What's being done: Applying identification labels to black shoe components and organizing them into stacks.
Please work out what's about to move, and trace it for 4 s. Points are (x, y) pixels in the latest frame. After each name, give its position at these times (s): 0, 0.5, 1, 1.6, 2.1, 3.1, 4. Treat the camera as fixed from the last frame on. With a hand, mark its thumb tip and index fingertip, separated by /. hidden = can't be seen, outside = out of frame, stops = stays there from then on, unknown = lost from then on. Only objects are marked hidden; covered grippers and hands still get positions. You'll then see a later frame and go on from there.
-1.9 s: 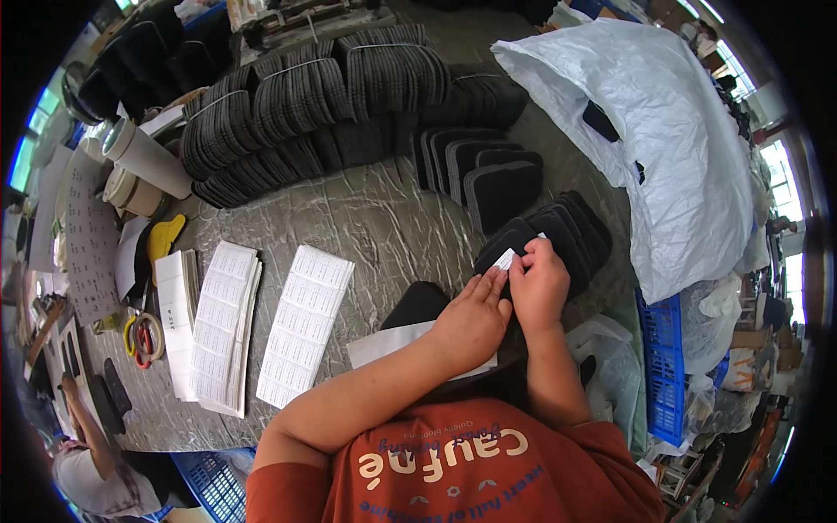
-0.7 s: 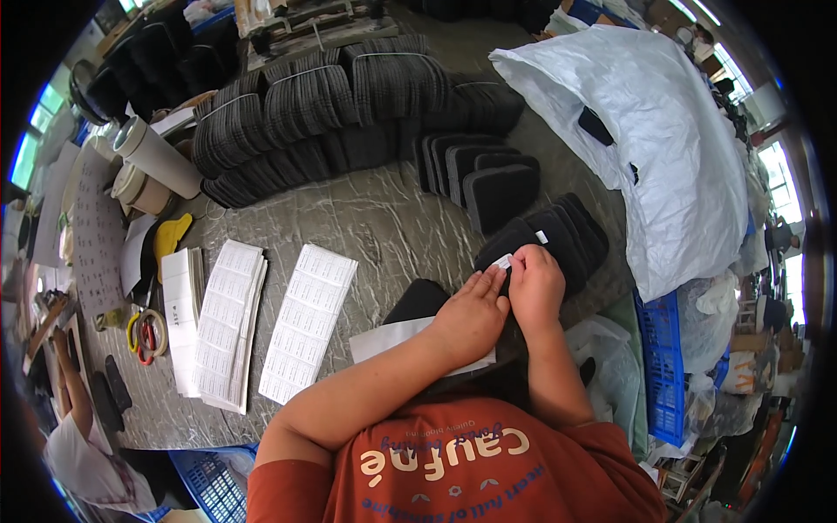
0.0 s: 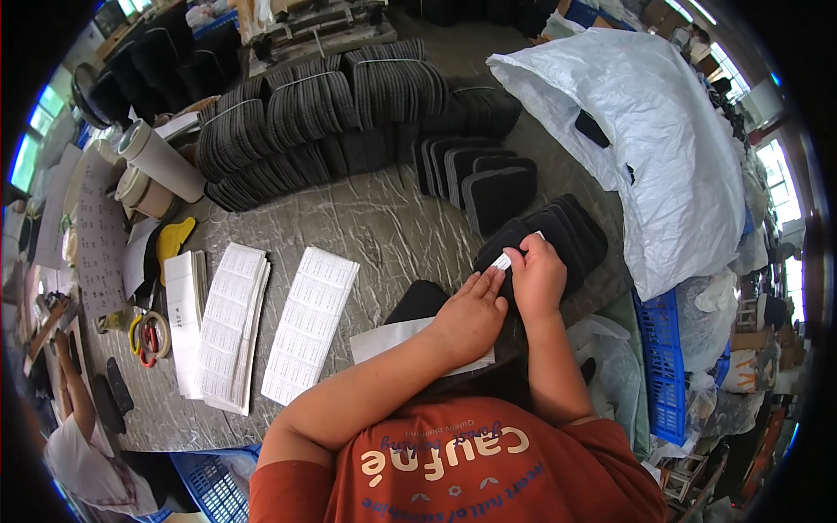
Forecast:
white label backing sheet: (399, 340) (443, 332) (374, 363) (399, 395) (399, 396) (333, 384) (392, 368)
black shoe component: (417, 303) (417, 303) (417, 303) (432, 327) (432, 328) (428, 327) (513, 281)
small white label: hidden hidden (399, 341) (425, 309) (415, 316) (416, 309) (509, 250)
left hand: (492, 316)/(490, 306) (440, 292)/(428, 295) (380, 328)/(371, 325) (399, 379)/(396, 369) (393, 373)/(391, 364) (407, 363)/(403, 353) (371, 327)/(364, 328)
right hand: (506, 253)/(523, 249) (479, 293)/(489, 280) (405, 347)/(409, 319) (432, 296)/(437, 296) (419, 307)/(425, 307) (423, 291)/(433, 280) (427, 327)/(434, 324)

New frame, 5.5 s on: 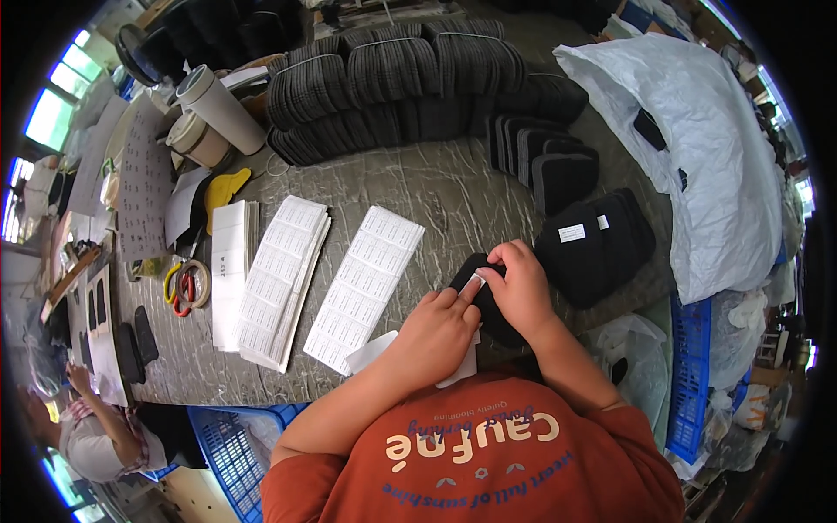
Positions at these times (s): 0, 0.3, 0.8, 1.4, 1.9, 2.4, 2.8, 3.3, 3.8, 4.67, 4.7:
white label backing sheet: (377, 352) (448, 361) (454, 338) (446, 367) (371, 353) (370, 341) (365, 356) (465, 349) (461, 362) stops
black shoe component: (490, 301) (522, 294) (580, 261) (580, 261) (580, 261) (580, 261) (580, 261) hidden hidden hidden hidden
black shoe component: hidden (470, 281) (483, 284) (491, 304) (491, 304) (493, 302) (499, 299) (579, 264) stops
small white label: (476, 282) (520, 271) (573, 242) (573, 242) (573, 242) (573, 242) (573, 242) hidden hidden hidden hidden
small white label: hidden hidden (474, 310) (475, 291) (475, 288) (480, 286) (494, 279) (573, 246) stops
small white label: hidden hidden hidden hidden hidden hidden hidden (470, 314) (491, 284) (479, 289) (479, 290)
left hand: (461, 332)/(460, 321) (455, 330)/(455, 323) (446, 305)/(441, 301) (458, 342)/(454, 330) (467, 341)/(461, 329) (462, 330)/(457, 323) (454, 340)/(450, 334) (459, 320)/(450, 319) (450, 345)/(450, 337) (454, 339)/(455, 331) (454, 339)/(455, 332)
right hand: (481, 269)/(493, 260) (532, 256)/(545, 253) (483, 305)/(488, 300) (482, 283)/(485, 285) (483, 281)/(490, 268) (488, 273)/(499, 261) (506, 266)/(520, 264) (469, 317)/(470, 310) (501, 276)/(502, 275) (486, 286)/(495, 268) (486, 286)/(497, 265)

